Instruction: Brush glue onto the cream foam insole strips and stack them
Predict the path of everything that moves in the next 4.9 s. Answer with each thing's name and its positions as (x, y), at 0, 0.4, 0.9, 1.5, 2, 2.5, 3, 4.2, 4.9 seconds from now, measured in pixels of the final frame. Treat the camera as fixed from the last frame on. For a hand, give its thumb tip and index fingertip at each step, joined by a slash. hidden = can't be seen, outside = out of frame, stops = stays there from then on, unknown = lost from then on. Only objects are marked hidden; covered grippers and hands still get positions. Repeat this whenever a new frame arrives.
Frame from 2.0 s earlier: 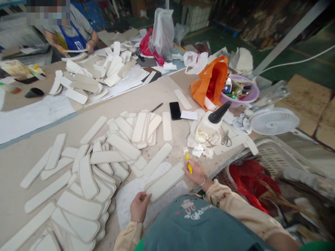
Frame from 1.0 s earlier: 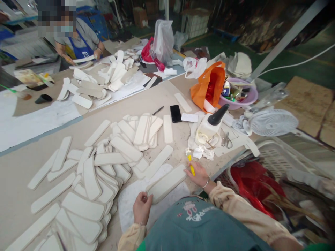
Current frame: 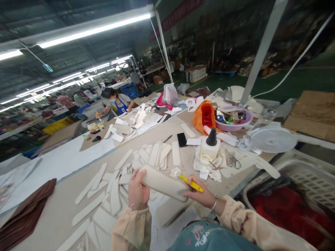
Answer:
yellow glue brush: (191, 183) (201, 181) (207, 180) (213, 180) (213, 183) (212, 183) (199, 168) (160, 144) (205, 189)
cream foam insole strip with backing: (165, 183) (168, 181) (172, 182) (180, 181) (179, 185) (179, 190) (181, 190) (154, 156) (154, 156)
beige insole backing strip: (172, 208) (172, 208) (172, 208) (172, 208) (172, 208) (172, 208) (172, 208) (172, 208) (178, 204)
left hand: (146, 171)/(143, 168) (145, 170)/(143, 167) (149, 174)/(147, 172) (150, 178)/(151, 175) (155, 183)/(152, 178) (155, 190)/(154, 186) (166, 199)/(167, 199) (148, 171)/(147, 173) (167, 227)/(159, 207)
right hand: (185, 194)/(191, 186) (192, 188)/(199, 184) (201, 186)/(207, 182) (205, 186)/(211, 183) (206, 189)/(212, 184) (205, 188)/(210, 184) (194, 171)/(198, 169) (158, 149)/(159, 148) (203, 189)/(199, 188)

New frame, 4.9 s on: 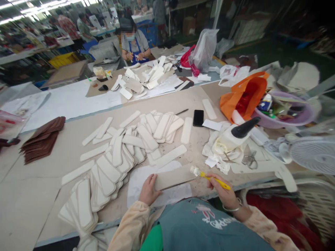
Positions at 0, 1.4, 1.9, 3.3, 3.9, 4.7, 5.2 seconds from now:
yellow glue brush: (215, 181) (183, 179) (198, 179) (200, 181) (172, 183) (184, 185) (175, 187)
right hand: (212, 180)/(207, 176) (179, 178)/(178, 178) (195, 180)/(193, 177) (196, 181)/(193, 178) (169, 183)/(167, 182) (183, 186)/(180, 184) (174, 187)/(171, 185)

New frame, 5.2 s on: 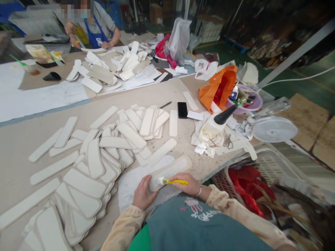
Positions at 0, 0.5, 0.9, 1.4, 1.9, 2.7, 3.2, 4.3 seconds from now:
yellow glue brush: (176, 182) (196, 171) (172, 185) (199, 169) (198, 162) (209, 167) (224, 165) (204, 164)
cream foam insole strip: (162, 152) (162, 152) (162, 152) (162, 152) (162, 152) (162, 152) (164, 149) (176, 176)
left hand: (155, 191)/(151, 177) (155, 190)/(152, 176) (155, 190)/(152, 177) (154, 190)/(151, 177) (154, 189)/(151, 177) (151, 190)/(149, 175) (158, 162)/(158, 156) (159, 186)/(163, 187)
right hand: (175, 183)/(171, 181) (194, 172)/(190, 171) (172, 187)/(167, 186) (196, 170)/(192, 168) (195, 163)/(192, 162) (206, 166)/(202, 165) (222, 164)/(217, 160) (198, 168)/(203, 167)

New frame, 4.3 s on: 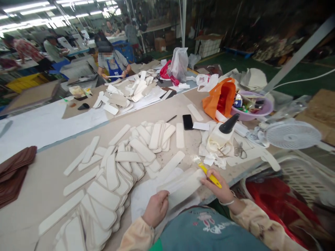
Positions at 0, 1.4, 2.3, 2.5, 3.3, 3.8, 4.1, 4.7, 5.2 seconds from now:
yellow glue brush: (210, 176) (198, 174) (199, 172) (199, 172) (182, 183) (191, 174) (195, 169) (198, 172) (207, 179)
cream foam insole strip: (184, 189) (177, 186) (177, 186) (177, 186) (175, 187) (176, 186) (178, 184) (178, 178) (185, 181)
left hand: (167, 199)/(171, 200) (160, 194)/(158, 195) (161, 193)/(158, 198) (161, 193)/(158, 198) (162, 193)/(158, 198) (163, 192)/(158, 198) (164, 191)/(160, 195) (158, 163)/(156, 164) (170, 168)/(166, 161)
right hand: (204, 180)/(209, 179) (195, 176)/(196, 178) (195, 174)/(196, 173) (195, 174)/(197, 172) (183, 189)/(181, 189) (190, 180)/(189, 179) (193, 177)/(193, 174) (191, 181)/(198, 176) (200, 185)/(207, 183)

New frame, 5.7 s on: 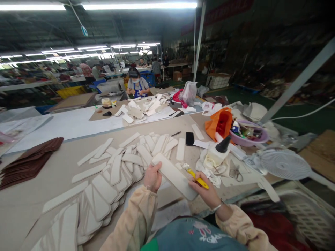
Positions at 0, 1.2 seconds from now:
yellow glue brush: (197, 178) (187, 179)
cream foam insole strip: (174, 176) (162, 175)
left hand: (162, 162)/(160, 157) (145, 163)/(146, 161)
right hand: (191, 184)/(197, 181) (180, 182)/(186, 181)

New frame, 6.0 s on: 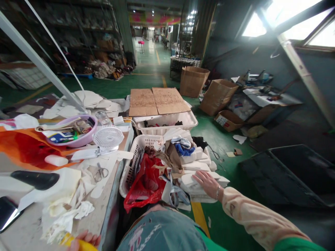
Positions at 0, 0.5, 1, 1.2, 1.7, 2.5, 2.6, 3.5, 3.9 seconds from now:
yellow glue brush: hidden hidden outside hidden hidden outside outside (42, 214) (50, 221)
stack of cream foam strips: (196, 178) (190, 168) outside outside outside outside stops
right hand: (204, 184)/(193, 175) (201, 173)/(191, 161) unknown

